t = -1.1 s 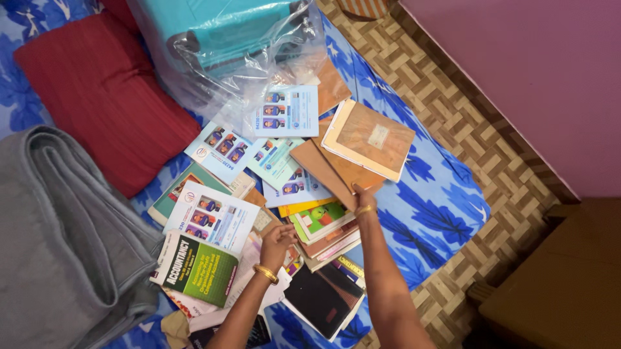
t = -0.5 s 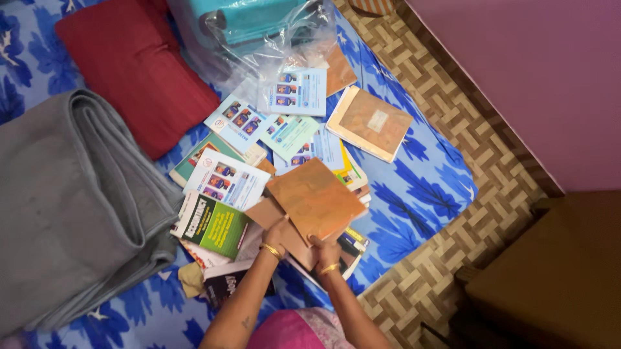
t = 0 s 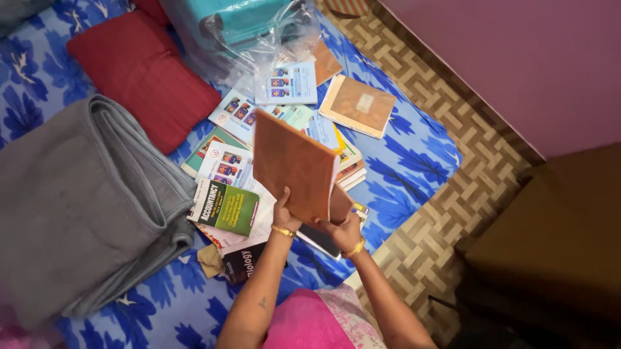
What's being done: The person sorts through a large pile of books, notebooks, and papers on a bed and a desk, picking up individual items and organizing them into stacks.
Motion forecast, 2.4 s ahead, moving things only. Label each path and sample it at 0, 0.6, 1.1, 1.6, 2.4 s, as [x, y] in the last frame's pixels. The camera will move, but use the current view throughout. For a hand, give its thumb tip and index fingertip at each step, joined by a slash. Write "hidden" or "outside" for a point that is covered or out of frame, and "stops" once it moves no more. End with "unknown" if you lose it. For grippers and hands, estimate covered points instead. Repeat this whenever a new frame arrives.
orange-brown covered notebooks: [295, 168] [326, 218] [402, 286] outside outside
left hand: [288, 190]/[296, 179] [301, 231]/[301, 205] [383, 266]/[389, 243] outside outside
right hand: [319, 220]/[318, 211] [374, 240]/[366, 224] [421, 316]/[422, 301] outside outside

